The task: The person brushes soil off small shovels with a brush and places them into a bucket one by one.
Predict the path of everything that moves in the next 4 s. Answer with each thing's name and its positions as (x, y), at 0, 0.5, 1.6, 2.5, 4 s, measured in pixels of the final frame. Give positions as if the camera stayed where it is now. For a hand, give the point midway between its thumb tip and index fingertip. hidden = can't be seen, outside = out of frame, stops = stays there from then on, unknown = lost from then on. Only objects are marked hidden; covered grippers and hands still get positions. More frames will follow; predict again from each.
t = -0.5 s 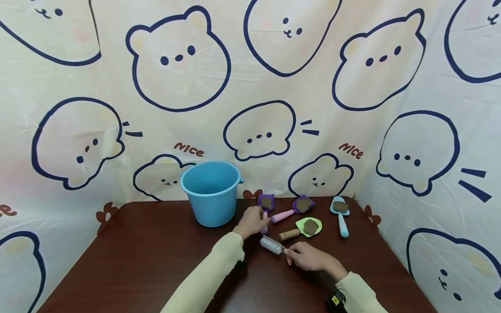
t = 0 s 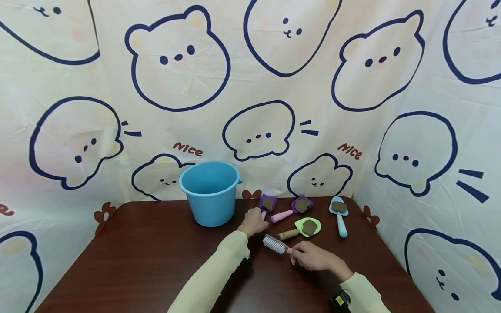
pink brush with white bristles: (277, 245) (280, 239) (274, 224) (260, 218) (244, 221)
purple square shovel with pink handle: (265, 209) (264, 211) (253, 214) (243, 219) (238, 222)
left hand: (258, 223) (251, 221) (240, 223) (232, 224) (227, 227)
right hand: (286, 257) (288, 251) (280, 237) (266, 230) (246, 233)

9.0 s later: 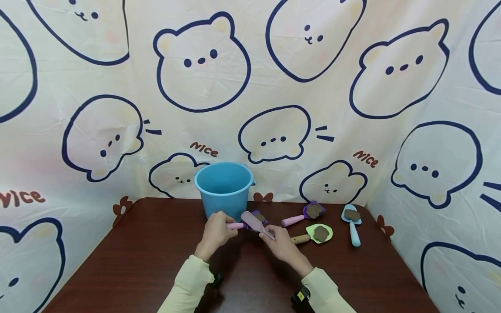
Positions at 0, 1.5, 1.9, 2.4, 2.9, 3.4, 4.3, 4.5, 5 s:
pink brush with white bristles: (256, 223) (268, 219) (270, 219) (267, 218) (257, 221) (253, 223) (257, 223) (260, 221) (267, 219)
right hand: (256, 235) (267, 230) (270, 230) (266, 229) (257, 233) (255, 237) (258, 236) (261, 235) (268, 233)

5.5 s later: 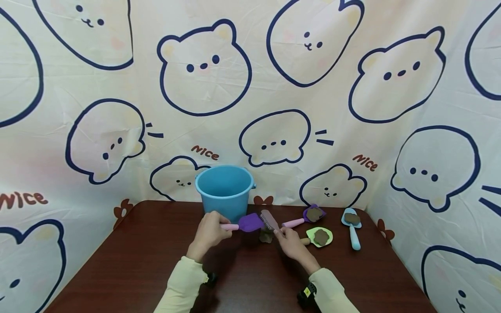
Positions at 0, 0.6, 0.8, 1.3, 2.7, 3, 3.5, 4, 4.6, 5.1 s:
pink brush with white bristles: (271, 222) (274, 217) (276, 215) (268, 213) (267, 218) (269, 218) (272, 218) (267, 216) (258, 219) (261, 219)
right hand: (272, 235) (276, 231) (275, 228) (268, 228) (267, 233) (269, 233) (272, 232) (267, 231) (259, 235) (262, 235)

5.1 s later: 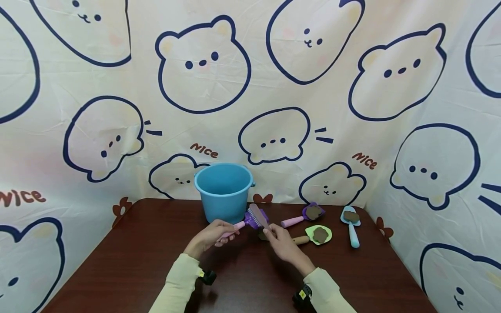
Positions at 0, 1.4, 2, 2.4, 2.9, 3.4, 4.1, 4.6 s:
pink brush with white bristles: (260, 217) (270, 216) (272, 216) (274, 216) (274, 218) (275, 222) (274, 227) (274, 227)
purple square shovel with pink handle: (247, 223) (245, 222) (244, 220) (243, 219) (242, 215) (241, 205) (234, 184) (229, 180)
left hand: (233, 232) (230, 230) (229, 229) (228, 229) (226, 225) (224, 215) (218, 192) (215, 187)
right hand: (261, 233) (270, 231) (273, 231) (274, 230) (274, 231) (277, 234) (278, 238) (279, 239)

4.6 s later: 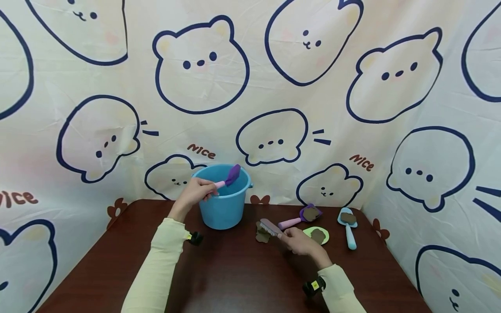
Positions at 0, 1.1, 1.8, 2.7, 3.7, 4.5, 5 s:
pink brush with white bristles: (272, 229) (275, 229) (275, 231) (276, 232) (280, 246) (281, 251) (284, 250)
purple square shovel with pink handle: (227, 181) (224, 183) hidden hidden (213, 194) stops
left hand: (213, 189) (212, 188) (211, 191) (212, 192) (257, 197) (286, 223) (286, 228)
right hand: (276, 240) (279, 241) (280, 242) (280, 242) (286, 251) (291, 254) (293, 254)

